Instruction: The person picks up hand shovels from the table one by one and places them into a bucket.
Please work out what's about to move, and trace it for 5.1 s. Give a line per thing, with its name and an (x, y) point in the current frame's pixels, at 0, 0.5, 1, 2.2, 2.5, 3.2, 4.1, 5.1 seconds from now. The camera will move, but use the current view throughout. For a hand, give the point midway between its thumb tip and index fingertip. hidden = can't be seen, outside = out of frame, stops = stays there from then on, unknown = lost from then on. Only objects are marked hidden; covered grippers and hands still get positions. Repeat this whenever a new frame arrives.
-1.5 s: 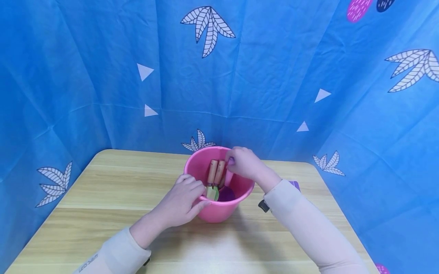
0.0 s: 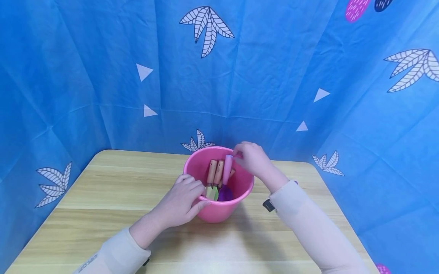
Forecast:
purple square shovel with pink handle: (293, 188) (293, 188) (293, 188) (293, 188) (293, 188) (291, 201) stops
right hand: (232, 157) (241, 157) (258, 158) (286, 187) (291, 197) (296, 207) (297, 219) (299, 208)

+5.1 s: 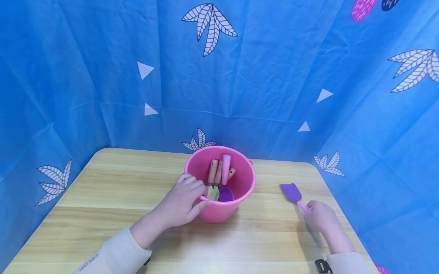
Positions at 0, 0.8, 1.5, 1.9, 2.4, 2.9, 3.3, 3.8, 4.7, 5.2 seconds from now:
purple square shovel with pink handle: (299, 203) (300, 195) (293, 194) (293, 191) (297, 183) (296, 174) (297, 163) (285, 159) (258, 174) (251, 185)
right hand: (300, 209) (301, 199) (298, 185) (299, 179) (301, 170) (305, 161) (309, 151) (296, 145) (264, 159) (251, 173)

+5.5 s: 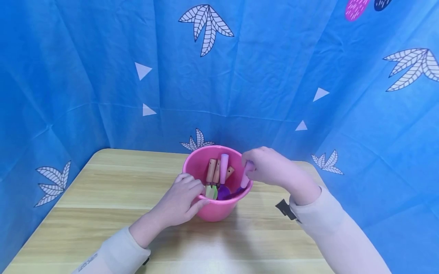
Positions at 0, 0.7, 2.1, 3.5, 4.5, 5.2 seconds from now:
purple square shovel with pink handle: (244, 185) (237, 189) (233, 184) (233, 183) stops
right hand: (243, 174) (235, 182) (230, 168) (230, 161) (232, 162) (229, 182)

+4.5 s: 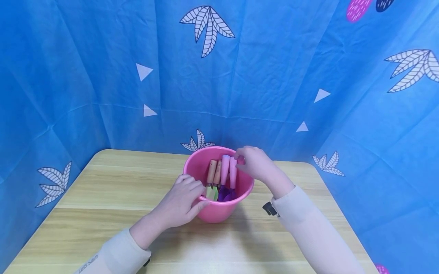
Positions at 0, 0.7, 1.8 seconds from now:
right hand: (233, 163) (230, 183) (227, 196)

